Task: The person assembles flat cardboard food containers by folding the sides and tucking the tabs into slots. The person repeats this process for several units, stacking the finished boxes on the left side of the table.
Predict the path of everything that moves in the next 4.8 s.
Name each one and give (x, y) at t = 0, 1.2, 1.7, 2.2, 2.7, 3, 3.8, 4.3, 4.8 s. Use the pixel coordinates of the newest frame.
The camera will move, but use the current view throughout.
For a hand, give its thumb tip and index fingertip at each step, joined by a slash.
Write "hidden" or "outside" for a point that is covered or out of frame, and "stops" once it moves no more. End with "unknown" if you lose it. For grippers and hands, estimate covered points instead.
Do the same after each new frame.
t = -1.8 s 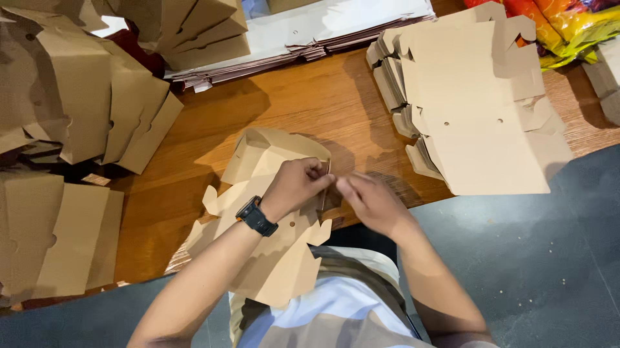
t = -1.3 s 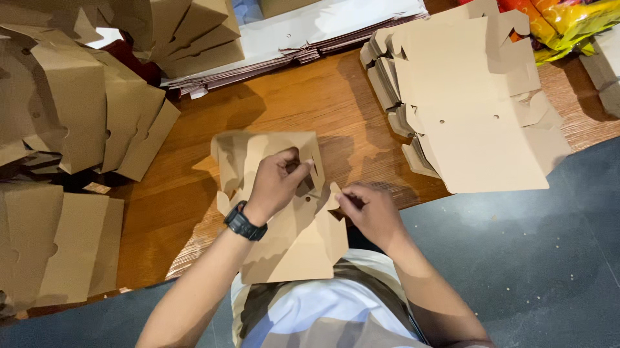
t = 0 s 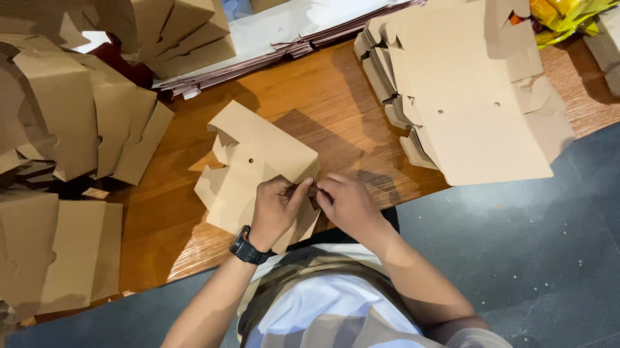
brown cardboard food box: (257, 174) (259, 151) (250, 144) (262, 140) (269, 161) (260, 158) (282, 189) (270, 137) (274, 131)
left hand: (307, 180)/(290, 207) (308, 179)/(292, 193) (306, 163)/(291, 172) (299, 186)/(290, 176) (289, 246)/(259, 152) (297, 224)/(301, 190) (318, 244)/(312, 219) (255, 212)/(264, 205) (271, 192)/(274, 192)
right hand: (318, 191)/(315, 191) (318, 180)/(321, 155) (314, 169)/(320, 167) (338, 150)/(329, 143) (349, 133)/(336, 110) (361, 140)/(341, 132) (356, 168)/(342, 170) (313, 144)/(324, 143) (305, 154)/(315, 150)

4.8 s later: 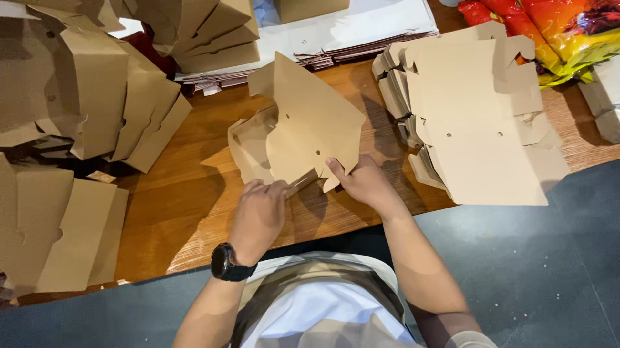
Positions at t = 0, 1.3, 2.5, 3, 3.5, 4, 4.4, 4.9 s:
brown cardboard food box: (295, 133) (274, 125) (289, 126) (273, 140) (284, 153) (295, 167) (279, 160) (281, 150)
left hand: (285, 192)/(286, 192) (301, 186)/(302, 184) (206, 111)/(224, 95) (234, 120)/(242, 123) (249, 130)/(256, 135) (255, 133)/(261, 137) (231, 123)/(241, 130) (241, 134)/(248, 135)
right hand: (325, 158)/(332, 156) (317, 166)/(322, 182) (318, 126)/(333, 110) (318, 150)/(318, 101) (321, 127)/(335, 139) (333, 114)/(341, 134) (313, 131)/(325, 138) (317, 131)/(324, 119)

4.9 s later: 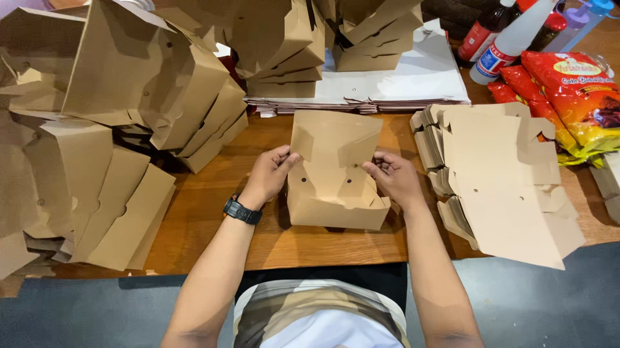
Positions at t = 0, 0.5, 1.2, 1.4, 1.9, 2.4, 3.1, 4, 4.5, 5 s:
brown cardboard food box: (331, 176) (337, 171) (329, 181) (330, 178) (387, 72) (364, 46) (367, 55) stops
brown cardboard food box: (499, 182) (499, 182) (499, 182) (499, 182) (499, 182) (499, 182) (499, 182) (508, 189) (537, 154) (361, 169)
left hand: (296, 156)/(302, 158) (291, 162)/(296, 148) (296, 171)/(291, 148) (302, 170)/(290, 142) (307, 165)/(280, 130) (312, 176)/(288, 133) (466, 214)/(469, 202) (491, 250)/(486, 244) (399, 161)/(463, 170) (345, 253)/(353, 243)
right hand: (365, 165)/(371, 157) (375, 157)/(383, 150) (327, 225)/(329, 213) (320, 235)/(321, 219) (386, 129)/(379, 122) (358, 99)/(356, 94) (569, 170)/(571, 158) (553, 174)/(557, 174) outside (313, 169)/(297, 166)

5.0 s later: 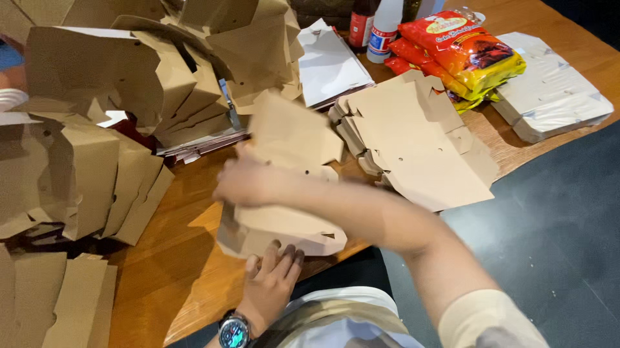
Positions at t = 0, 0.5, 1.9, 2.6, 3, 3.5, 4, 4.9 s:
brown cardboard food box: (286, 179) (245, 197) (249, 209) (249, 212) (247, 210) (246, 208) (241, 208) (235, 233)
left hand: (293, 264)/(299, 252) (282, 257)/(281, 251) (296, 210)/(297, 212) (299, 214)/(291, 205) (302, 209)/(297, 202) (261, 234)/(279, 222) (259, 259)/(268, 259) (280, 231)/(285, 234)
right hand: (232, 199)/(219, 201) (305, 204)/(308, 211) (311, 207)/(310, 208) (303, 205)/(303, 202) (300, 199)/(302, 201) (309, 191)/(307, 186) (295, 171)/(294, 159) (313, 203)/(317, 217)

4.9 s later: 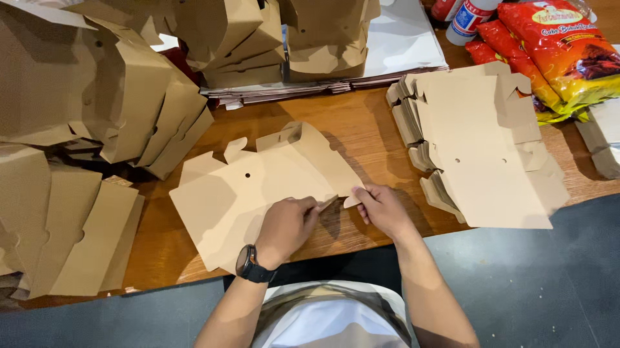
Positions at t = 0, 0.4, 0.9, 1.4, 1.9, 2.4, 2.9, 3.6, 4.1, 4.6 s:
brown cardboard food box: (266, 198) (267, 197) (265, 201) (265, 202) (269, 204) (270, 216) (292, 217) (282, 190) (282, 177) (296, 164)
left hand: (315, 210)/(318, 213) (321, 206)/(321, 214) (320, 223)/(328, 214) (325, 212)/(328, 212) (325, 230)/(323, 217) (329, 184)/(322, 185) (323, 193)/(318, 197) (334, 200)/(324, 218) (328, 199)/(327, 208) (324, 204)/(318, 207)
right hand: (354, 188)/(354, 203) (343, 195)/(346, 212) (335, 193)/(340, 207) (328, 199)/(337, 210) (337, 200)/(344, 208) (332, 235)/(341, 235) (351, 210)/(354, 210) (341, 206)/(342, 202) (333, 207)/(335, 205) (334, 199)/(339, 163)

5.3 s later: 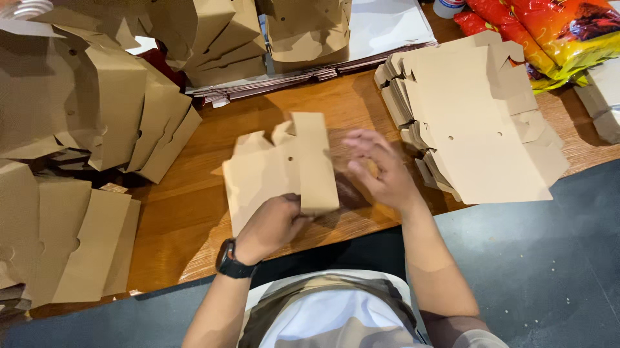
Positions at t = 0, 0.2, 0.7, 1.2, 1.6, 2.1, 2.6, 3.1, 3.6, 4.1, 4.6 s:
brown cardboard food box: (283, 172) (289, 171) (271, 166) (274, 164) (287, 159) (287, 154) (281, 164) (274, 173) (271, 174) (265, 178) (272, 183)
left hand: (311, 217)/(306, 219) (294, 221)/(299, 215) (284, 230)/(253, 170) (291, 225)/(310, 212) (272, 222)/(296, 221) (347, 221)/(325, 188) (329, 184)/(320, 188) (311, 187)/(310, 195) (316, 186)/(310, 198) (314, 181)/(317, 184) (318, 198)/(321, 194)
right hand: (349, 166)/(340, 143) (354, 149)/(355, 117) (314, 167)/(311, 130) (363, 167)/(359, 163) (347, 152)/(352, 125) (341, 149)/(339, 144) (338, 161)/(343, 164) (328, 182)/(330, 194) (323, 183)/(337, 195) (325, 189)/(330, 199) (328, 191)/(320, 168)

